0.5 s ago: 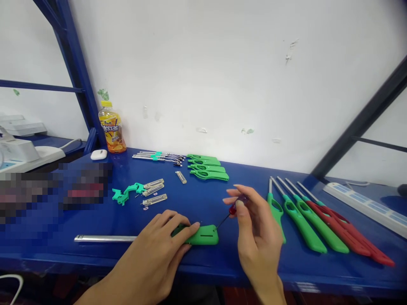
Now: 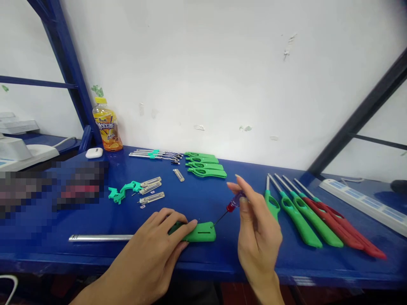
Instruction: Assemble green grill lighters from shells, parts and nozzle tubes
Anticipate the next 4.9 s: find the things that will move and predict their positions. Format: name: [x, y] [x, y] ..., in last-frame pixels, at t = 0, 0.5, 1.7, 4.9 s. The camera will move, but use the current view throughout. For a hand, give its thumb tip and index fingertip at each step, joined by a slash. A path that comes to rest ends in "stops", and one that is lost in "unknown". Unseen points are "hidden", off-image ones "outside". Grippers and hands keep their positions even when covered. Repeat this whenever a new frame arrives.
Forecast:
small screwdriver with red and clear handle: [230, 208] [227, 207] [235, 194] [209, 204]
left hand: [180, 237]/[202, 224] [180, 237]/[201, 225] [180, 241]/[201, 226] [174, 233]/[189, 237]
right hand: [244, 204]/[238, 180] [236, 203]/[231, 184] [244, 200]/[253, 199] unknown

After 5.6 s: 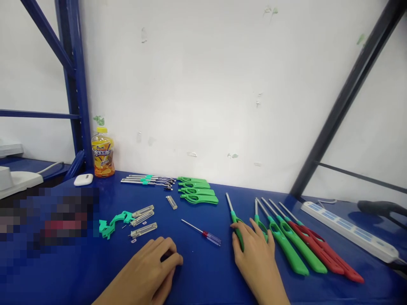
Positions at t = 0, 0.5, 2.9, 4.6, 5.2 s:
assembled green grill lighter: [236, 224] [247, 219] [257, 229] stops
left hand: [168, 265]/[183, 269] [168, 266]/[182, 272] [129, 220]/[150, 206] [108, 194]/[122, 185] [111, 196]/[126, 184]
right hand: [236, 235]/[230, 229] [250, 227]/[243, 225] unknown

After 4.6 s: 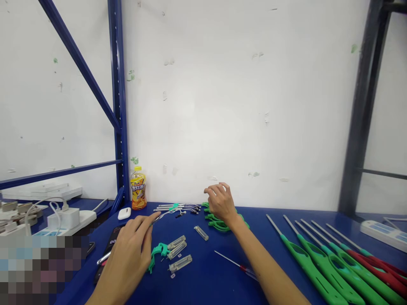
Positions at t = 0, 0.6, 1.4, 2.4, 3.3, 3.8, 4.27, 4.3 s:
metal nozzle tube with teal collar and wires: [162, 214] [165, 215] [162, 227] [165, 259] [171, 277] [172, 281] stops
green lighter shell half, open inner side: [221, 227] [226, 226] [228, 233] [219, 303] stops
green lighter shell half, smooth cover: [221, 224] [228, 224] [230, 231] [236, 248] [232, 252] stops
left hand: [151, 226]/[160, 216] [155, 228]/[164, 215] [163, 233]/[170, 221] [175, 257]/[187, 251] [181, 276]/[191, 267] [185, 280]/[195, 280] [184, 285]/[188, 283] [185, 284]/[188, 282]

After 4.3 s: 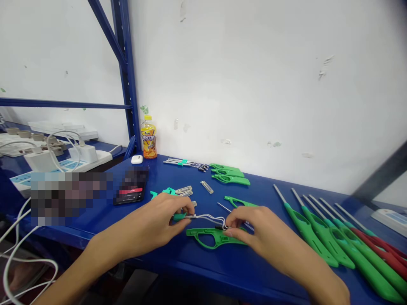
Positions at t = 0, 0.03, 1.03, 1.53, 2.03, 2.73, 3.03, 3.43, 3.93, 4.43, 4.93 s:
metal nozzle tube with teal collar and wires: [179, 217] [179, 217] [178, 228] [179, 228] [179, 227] [179, 228] [178, 229] [177, 228] [178, 229] [178, 226] [178, 225]
left hand: [188, 220]/[191, 219] [189, 220]/[191, 218] [188, 230]/[189, 235] [189, 230]/[186, 232] [191, 227]/[187, 230] [191, 233]/[189, 233] [191, 227]/[187, 236] [189, 227]/[190, 238] [192, 229]/[202, 227] [189, 226]/[193, 230] [189, 226]/[196, 229]
right hand: [224, 229]/[226, 234] [223, 229]/[226, 233] [222, 232]/[224, 239] [222, 231]/[223, 237] [223, 230]/[224, 235] [224, 239]/[225, 243] [224, 240]/[226, 245] [223, 241]/[226, 247] [223, 241]/[225, 246] [224, 236]/[224, 240] [225, 234]/[224, 238]

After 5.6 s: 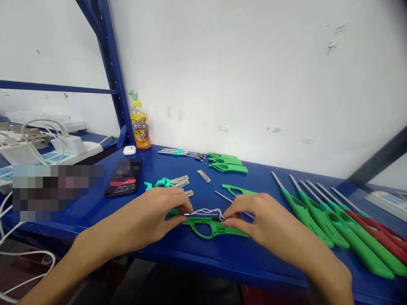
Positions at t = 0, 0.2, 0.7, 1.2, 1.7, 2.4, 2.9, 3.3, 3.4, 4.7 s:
metal nozzle tube with teal collar and wires: [174, 213] [173, 210] [174, 211] [179, 212] [180, 215] [180, 219] [182, 219] [185, 218] [185, 217] [173, 216]
green lighter shell half, open inner side: [216, 228] [215, 228] [215, 228] [215, 227] [215, 228] [214, 228] [212, 228] [210, 225] [209, 223] [210, 219]
left hand: [185, 217]/[190, 219] [184, 214]/[196, 206] [187, 212]/[191, 216] [186, 210]/[193, 220] [185, 216]/[191, 220] [185, 219]/[189, 228] [187, 218]/[191, 230] [185, 217]/[189, 229] [185, 216]/[188, 229] [182, 206]/[189, 208]
right hand: [222, 221]/[221, 224] [222, 221]/[221, 224] [222, 219]/[221, 222] [222, 220]/[220, 223] [219, 222]/[221, 228] [220, 227]/[220, 232] [216, 226]/[220, 230] [213, 218]/[217, 220] [212, 215]/[216, 217] [215, 211]/[212, 210]

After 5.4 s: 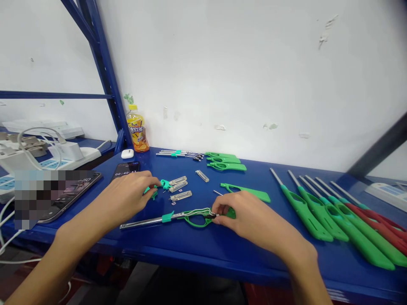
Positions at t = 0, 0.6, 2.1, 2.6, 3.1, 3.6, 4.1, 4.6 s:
teal plastic trigger piece: [153, 193] [154, 194] [170, 195] [192, 210] [199, 216] [201, 218] stops
left hand: [156, 188]/[160, 188] [152, 193]/[157, 192] [164, 190]/[168, 193] [182, 205]/[192, 207] [188, 211]/[196, 215] [190, 210]/[197, 216] [194, 212]/[200, 218] [192, 214]/[208, 208]
right hand: [216, 218]/[214, 221] [219, 221]/[218, 225] [220, 222]/[222, 227] [219, 218]/[221, 224] [218, 218]/[219, 224] [215, 219]/[219, 225] [216, 220]/[219, 226] [214, 218]/[216, 224]

